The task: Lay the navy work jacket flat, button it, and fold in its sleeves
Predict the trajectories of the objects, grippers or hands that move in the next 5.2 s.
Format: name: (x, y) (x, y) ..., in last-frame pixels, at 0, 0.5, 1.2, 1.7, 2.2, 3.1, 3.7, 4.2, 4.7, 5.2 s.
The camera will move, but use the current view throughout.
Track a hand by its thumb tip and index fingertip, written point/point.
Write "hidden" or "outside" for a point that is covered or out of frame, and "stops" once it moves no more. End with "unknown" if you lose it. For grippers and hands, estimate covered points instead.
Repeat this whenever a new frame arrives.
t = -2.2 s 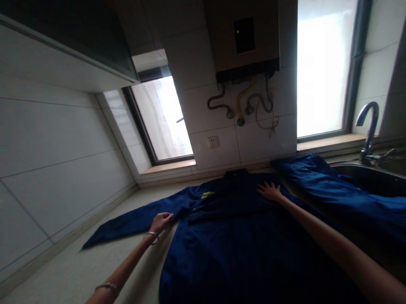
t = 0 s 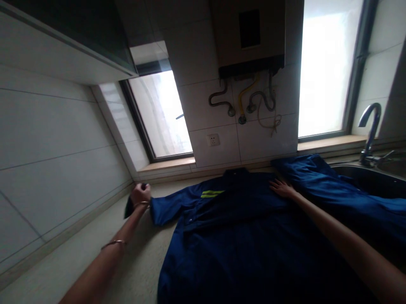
navy work jacket: (242, 231) (247, 232) (247, 237) (247, 238) (247, 237) (245, 238) (246, 240) stops
left hand: (153, 185)/(153, 187) (224, 233)/(231, 217) (188, 217)/(190, 203) (186, 211)/(189, 209) (193, 211)/(191, 208) (187, 215)/(193, 211) (179, 213)/(184, 213) (268, 234)/(261, 228) (292, 244)/(290, 244) (293, 261)/(301, 263)
right hand: (271, 189)/(269, 184) (274, 187)/(272, 183) (289, 212)/(275, 210) (305, 214)/(291, 213) (295, 213)/(294, 206) unknown

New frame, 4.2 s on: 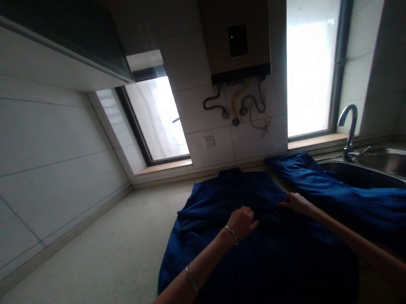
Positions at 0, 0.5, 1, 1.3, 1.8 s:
left hand: (258, 223)/(252, 219) (279, 231)/(278, 232) (279, 245)/(286, 246) (223, 200)/(224, 193) (204, 202)/(200, 195)
right hand: (279, 204)/(287, 207) (283, 206)/(283, 205) (263, 208)/(259, 194) (263, 214)/(259, 199) (262, 214)/(258, 198)

